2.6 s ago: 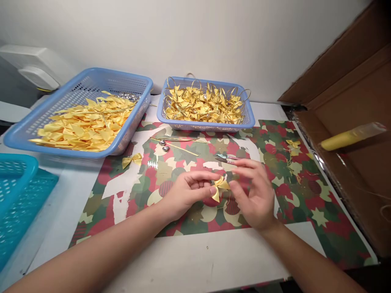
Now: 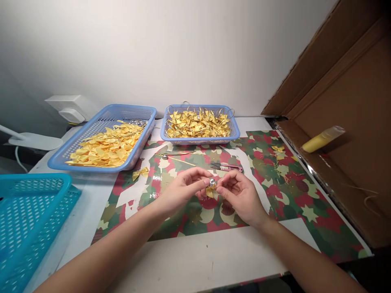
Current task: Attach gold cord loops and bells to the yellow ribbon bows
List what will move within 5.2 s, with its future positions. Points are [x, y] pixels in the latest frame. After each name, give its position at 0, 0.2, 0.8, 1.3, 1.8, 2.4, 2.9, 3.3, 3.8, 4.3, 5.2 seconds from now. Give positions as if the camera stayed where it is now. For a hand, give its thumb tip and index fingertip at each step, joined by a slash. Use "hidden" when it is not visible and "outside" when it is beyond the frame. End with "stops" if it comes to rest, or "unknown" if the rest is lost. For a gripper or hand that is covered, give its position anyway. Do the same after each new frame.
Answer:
gold cord: [220, 192] [220, 192] [217, 190] [216, 190] [215, 190] [215, 188] [214, 189] [216, 186] [225, 184] [210, 183] [210, 184]
small silver bell: [212, 182] [213, 184] [214, 187] [213, 188] [213, 189] [212, 186] [208, 182] [204, 180] stops
pink thread snips: [228, 167] [228, 167] [228, 167] [228, 167] [228, 167] [228, 167] [228, 167] [228, 167] [227, 170] [220, 178] [220, 181]
left hand: [214, 181]/[212, 182] [214, 183]/[215, 182] [214, 190]/[217, 186] [212, 190]/[217, 186] [211, 190]/[214, 190] [215, 191]/[212, 187] [209, 185]/[208, 180] [206, 179]/[206, 178] [208, 182]/[206, 177] [201, 176]/[205, 175] [204, 179]/[205, 178]
right hand: [216, 187]/[222, 185] [217, 187]/[223, 186] [216, 188]/[225, 189] [214, 189]/[221, 189] [212, 191]/[217, 189] [216, 188]/[217, 193] [216, 189]/[217, 196] [221, 184]/[219, 190] [226, 171]/[228, 170] [221, 182]/[221, 178] [222, 185]/[223, 182]

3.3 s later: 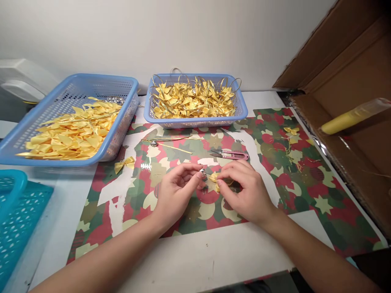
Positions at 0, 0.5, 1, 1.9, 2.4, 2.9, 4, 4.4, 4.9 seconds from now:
gold cord: [216, 179] [228, 178] [209, 177] [210, 177] [209, 176] [229, 179] [228, 181] [217, 191] [216, 192]
small silver bell: [202, 172] [201, 172] [198, 169] [200, 171] [198, 169] [200, 171] [211, 186] [212, 189] [212, 190]
pink thread snips: [231, 154] [228, 157] [221, 169] [221, 175] [225, 170] [233, 157] stops
left hand: [204, 172]/[204, 169] [206, 175]/[204, 168] [197, 169]/[203, 166] [201, 172]/[202, 170] [198, 168]/[202, 168] [201, 171]/[206, 170] [216, 193]/[214, 184] [217, 196]/[215, 187] [218, 197]/[215, 189]
right hand: [223, 177]/[220, 184] [228, 159]/[230, 158] [222, 175]/[223, 171] [224, 179]/[225, 175] [227, 173]/[230, 169] [229, 162]/[229, 158] [228, 171]/[236, 178] [216, 188]/[220, 195] [221, 185]/[223, 196]

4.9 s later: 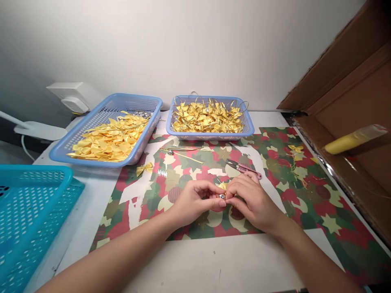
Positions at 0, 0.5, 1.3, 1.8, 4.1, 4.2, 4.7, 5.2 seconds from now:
gold cord: [226, 199] [238, 190] [220, 181] [219, 182] [236, 187] [236, 187] [235, 189] [240, 191]
small silver bell: [222, 197] [220, 190] [212, 176] [211, 175] [237, 180] [234, 184] [234, 199] [236, 194]
left hand: [228, 203]/[225, 196] [224, 197]/[218, 189] [211, 173]/[215, 172] [210, 172]/[216, 172] unknown
right hand: [230, 193]/[232, 203] [253, 167]/[259, 182] [226, 184]/[226, 188] [227, 183]/[225, 189] [243, 180]/[237, 188] [240, 183]/[234, 191] [235, 188]/[230, 183] [252, 185]/[249, 186]

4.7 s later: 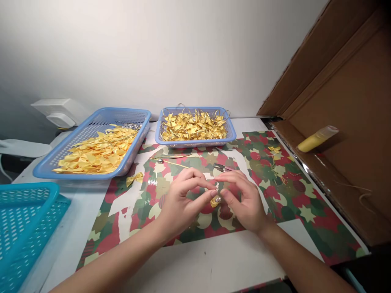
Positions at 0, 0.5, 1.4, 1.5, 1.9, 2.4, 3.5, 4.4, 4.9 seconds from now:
yellow ribbon bow: [214, 202] [213, 189] [219, 200] [219, 199] [217, 193] [217, 191] [210, 188] [205, 182] [208, 183]
gold cord: [218, 190] [222, 191] [221, 200] [221, 202] [224, 198] [227, 204] [216, 196] [219, 192] [218, 194]
small silver bell: [218, 199] [219, 193] [219, 199] [218, 200] [215, 195] [223, 200] [214, 191] [211, 185] hidden
left hand: [215, 190]/[216, 193] [212, 198]/[206, 191] [221, 202]/[217, 204] [220, 201]/[218, 203] [207, 190]/[214, 192] [207, 191]/[216, 189] [207, 186]/[210, 185] [209, 185]/[205, 178] [210, 186]/[208, 183]
right hand: [219, 189]/[214, 185] [232, 184]/[229, 185] [231, 190]/[226, 191] [230, 190]/[226, 192] [243, 184]/[237, 188] [241, 189]/[236, 195] [237, 207]/[230, 208] [233, 199]/[229, 198] [226, 190]/[228, 202]

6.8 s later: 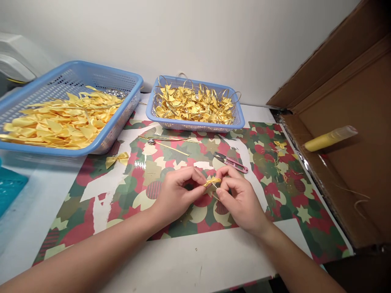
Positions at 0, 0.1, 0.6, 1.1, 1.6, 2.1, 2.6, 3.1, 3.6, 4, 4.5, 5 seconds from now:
gold cord: [214, 192] [214, 192] [212, 189] [212, 189] [212, 189] [210, 188] [207, 184] [209, 184] [209, 183] [210, 183] stops
right hand: [216, 190]/[229, 202] [217, 190]/[229, 202] [216, 191]/[224, 204] [217, 191]/[225, 204] [217, 191]/[225, 204] [215, 190]/[223, 202] [214, 183]/[215, 197] [212, 184]/[213, 194] [213, 186]/[211, 195] [216, 186]/[212, 194] [217, 190]/[214, 198] [218, 191]/[214, 199]

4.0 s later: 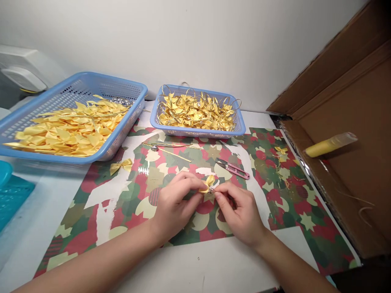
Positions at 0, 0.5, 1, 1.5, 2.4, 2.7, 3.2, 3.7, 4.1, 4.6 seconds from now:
small silver bell: [211, 191] [211, 197] [212, 198] [213, 199] [214, 200] [214, 200] [215, 202] [216, 202] [213, 201] [211, 202]
left hand: [200, 188]/[207, 192] [201, 190]/[210, 196] [201, 189]/[207, 197] [201, 189]/[207, 197] [203, 189]/[209, 197] [202, 189]/[208, 197] [204, 190]/[210, 199] [203, 190]/[210, 199] [201, 191]/[208, 201] [202, 192]/[206, 204]
right hand: [218, 193]/[215, 201] [220, 197]/[216, 206] [220, 198]/[217, 207] [220, 198]/[217, 207] [221, 198]/[218, 209] [220, 199]/[217, 209] [220, 197]/[219, 210] [221, 197]/[221, 211] [218, 197]/[218, 210] [217, 196]/[215, 208]

